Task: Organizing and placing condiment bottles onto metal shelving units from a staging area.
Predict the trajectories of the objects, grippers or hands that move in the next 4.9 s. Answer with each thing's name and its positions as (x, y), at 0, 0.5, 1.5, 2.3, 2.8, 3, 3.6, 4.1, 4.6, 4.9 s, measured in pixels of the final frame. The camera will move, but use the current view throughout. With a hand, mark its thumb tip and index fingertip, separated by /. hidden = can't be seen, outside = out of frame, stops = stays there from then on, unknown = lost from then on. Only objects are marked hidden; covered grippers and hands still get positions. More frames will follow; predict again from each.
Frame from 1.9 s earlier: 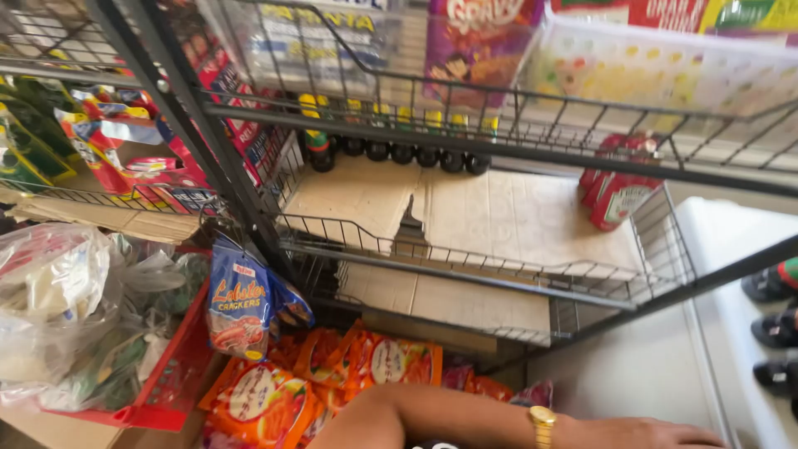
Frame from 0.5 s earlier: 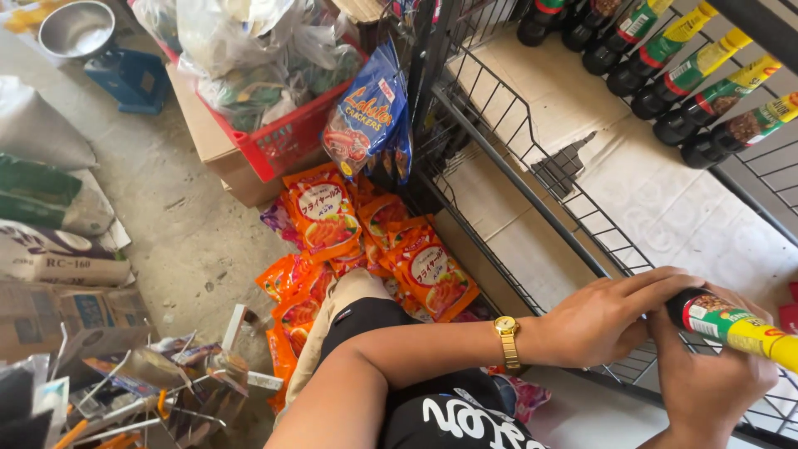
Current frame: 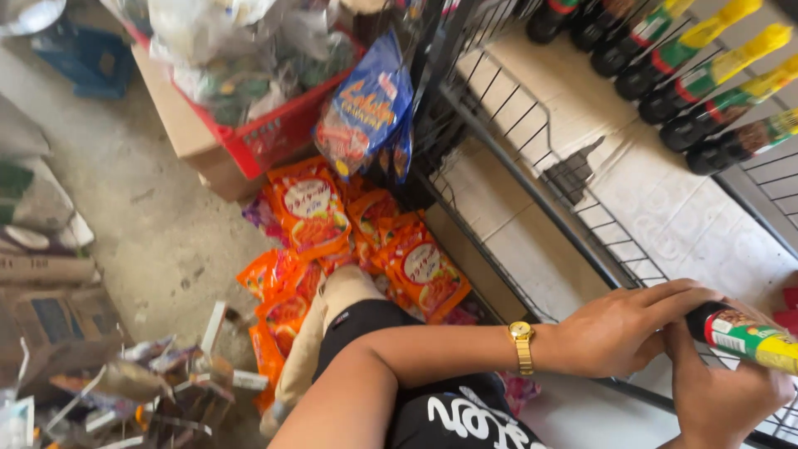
yellow-capped dark seasoning bottle: (743, 337) (736, 322) outside outside (644, 0) stops
left hand: (660, 346)/(709, 294) (675, 346)/(713, 297) (660, 132)/(746, 50) (590, 41)/(593, 18) (649, 57)/(650, 52) (779, 254)/outside outside outside outside outside
right hand: (672, 325)/(711, 322) (681, 321)/(715, 320) (658, 125)/(691, 111) (606, 33)/(633, 25) (651, 62)/(639, 64) (761, 254)/outside outside outside outside (763, 358)/outside

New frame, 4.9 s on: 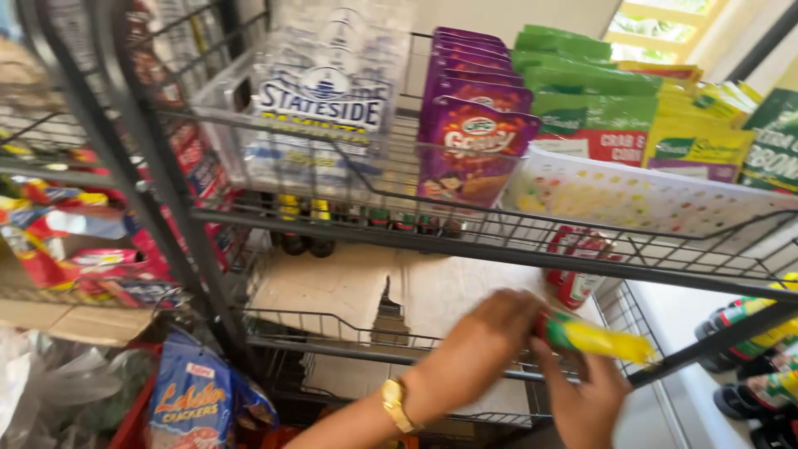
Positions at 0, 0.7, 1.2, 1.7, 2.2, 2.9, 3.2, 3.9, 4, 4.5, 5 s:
yellow-capped dark seasoning bottle: (586, 337) (332, 217) (337, 214) (344, 215) hidden hidden hidden (330, 235) stops
yellow-capped dark seasoning bottle: outside outside outside outside outside outside outside (619, 413) (531, 355) (366, 227) (364, 226)
left hand: (518, 340)/(539, 304) (342, 256)/(324, 232) (344, 261)/(323, 229) (344, 263)/(328, 233) (427, 301)/(421, 297) outside outside (545, 406)/(569, 362) (479, 360)/(495, 319) (356, 258)/(358, 236) (354, 273)/(347, 236)
right hand: (537, 346)/(559, 318) (326, 233)/(343, 233) (339, 241)/(348, 231) (346, 245)/(352, 234) (472, 291)/(484, 265) outside outside (538, 393)/(574, 362) (478, 355)/(498, 321) (363, 250)/(368, 237) (358, 250)/(373, 237)

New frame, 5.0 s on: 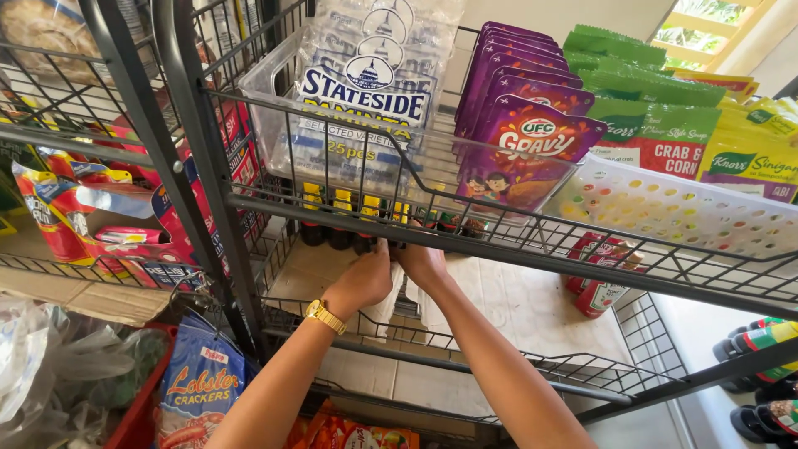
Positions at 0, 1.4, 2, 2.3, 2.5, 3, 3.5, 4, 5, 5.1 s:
yellow-capped dark seasoning bottle: (399, 223) hidden hidden hidden hidden (402, 240) stops
yellow-capped dark seasoning bottle: outside outside outside outside outside (492, 295) (426, 235) (426, 250) hidden hidden
left hand: (384, 268)/(379, 233) outside outside outside outside (470, 307)/(480, 278) (407, 235)/(410, 224) (415, 232)/(411, 226) (428, 241)/(431, 221) (447, 254)/(457, 232)
right hand: (389, 246)/(404, 235) outside outside outside outside (469, 313)/(478, 294) (427, 245)/(434, 237) (429, 250)/(423, 249) (430, 271)/(442, 263) (441, 281)/(453, 265)

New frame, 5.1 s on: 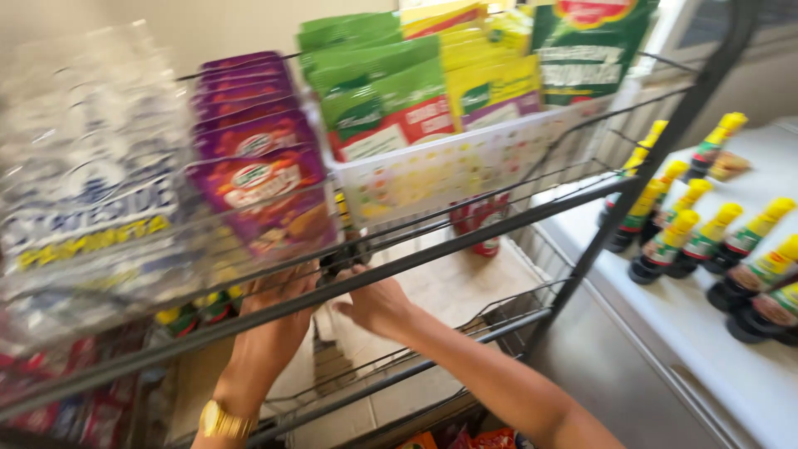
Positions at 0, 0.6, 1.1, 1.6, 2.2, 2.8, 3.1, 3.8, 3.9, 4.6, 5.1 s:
yellow-capped dark seasoning bottle: (662, 247) (662, 247) (657, 241) (661, 244) (677, 248) (680, 253) (721, 301) (363, 259) (362, 254) (352, 268) (352, 265)
left hand: (315, 288)/(312, 264) (618, 309)/(632, 288) (674, 273)/(655, 238) (641, 269)/(650, 241) (646, 282)/(661, 247) (648, 288)/(661, 251) (641, 331)/(650, 281) (349, 264)/(344, 251) (338, 258)/(333, 246) (315, 284)/(313, 273) unknown
right hand: (338, 306)/(343, 283) (675, 263)/(686, 257) (659, 275)/(677, 255) (656, 271)/(681, 253) (659, 265)/(682, 256) (659, 270)/(680, 261) (650, 307)/(672, 291) (355, 290)/(362, 275) (341, 287)/(340, 273) (360, 281)/(359, 269) (357, 277)/(355, 262)

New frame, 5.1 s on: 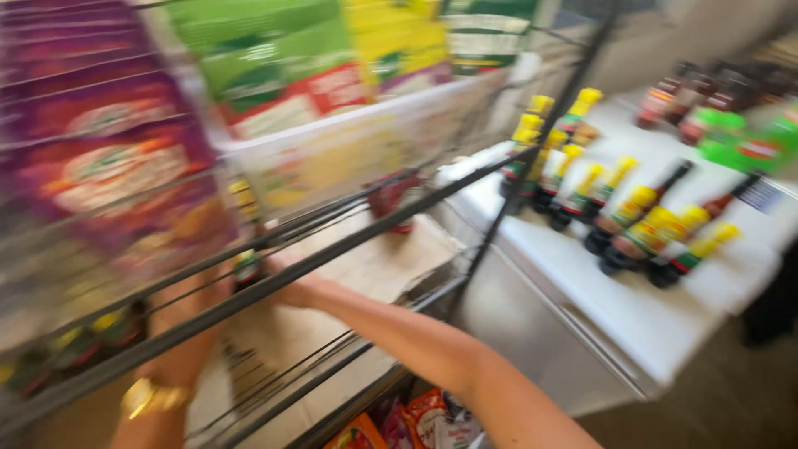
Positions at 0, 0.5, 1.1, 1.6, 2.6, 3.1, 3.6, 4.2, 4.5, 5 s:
yellow-capped dark seasoning bottle: (247, 266) hidden hidden hidden hidden (248, 301) stops
yellow-capped dark seasoning bottle: (636, 242) (636, 242) (631, 252) (630, 263) (635, 264) (584, 308) (342, 299) (283, 257) (268, 266) (268, 274)
right hand: (255, 278)/(251, 263) (551, 287)/(555, 275) (614, 279)/(636, 269) (606, 279)/(630, 273) (617, 275)/(646, 266) (555, 322)/(571, 302) (334, 320)/(336, 288) (281, 272)/(276, 261) (276, 282)/(269, 258) (283, 279)/(270, 255)

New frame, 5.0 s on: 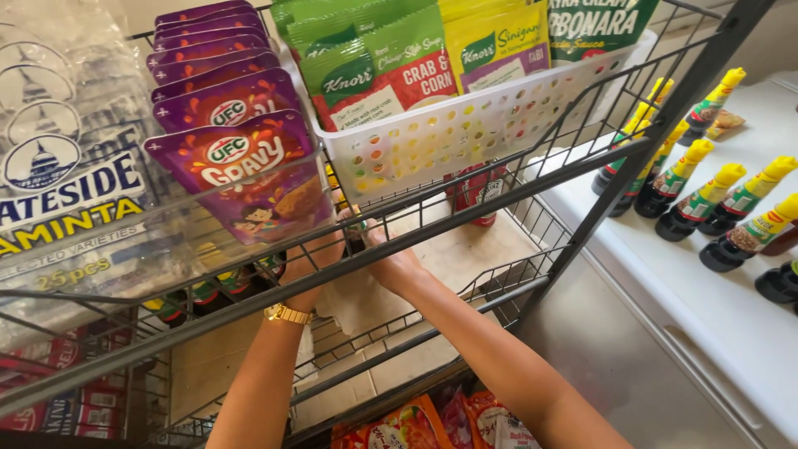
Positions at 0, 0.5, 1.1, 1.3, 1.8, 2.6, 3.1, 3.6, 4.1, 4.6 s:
yellow-capped dark seasoning bottle: outside outside outside outside outside outside (688, 346) (486, 289) (313, 321) (134, 347)
left hand: (338, 223)/(337, 204) (344, 236)/(333, 206) (607, 303)/(618, 293) (733, 317)/(737, 312) (756, 355)/(768, 330) (744, 356)/(757, 333) (710, 365)/(707, 312) (492, 304)/(480, 264) (316, 314)/(305, 299) (135, 359)/(111, 341)
right hand: (365, 240)/(355, 217) (368, 250)/(371, 239) (671, 302)/(676, 292) outside (790, 308)/outside (780, 348)/outside (635, 361)/(656, 330) (468, 307)/(468, 261) (317, 335)/(324, 312) (164, 380)/(167, 345)

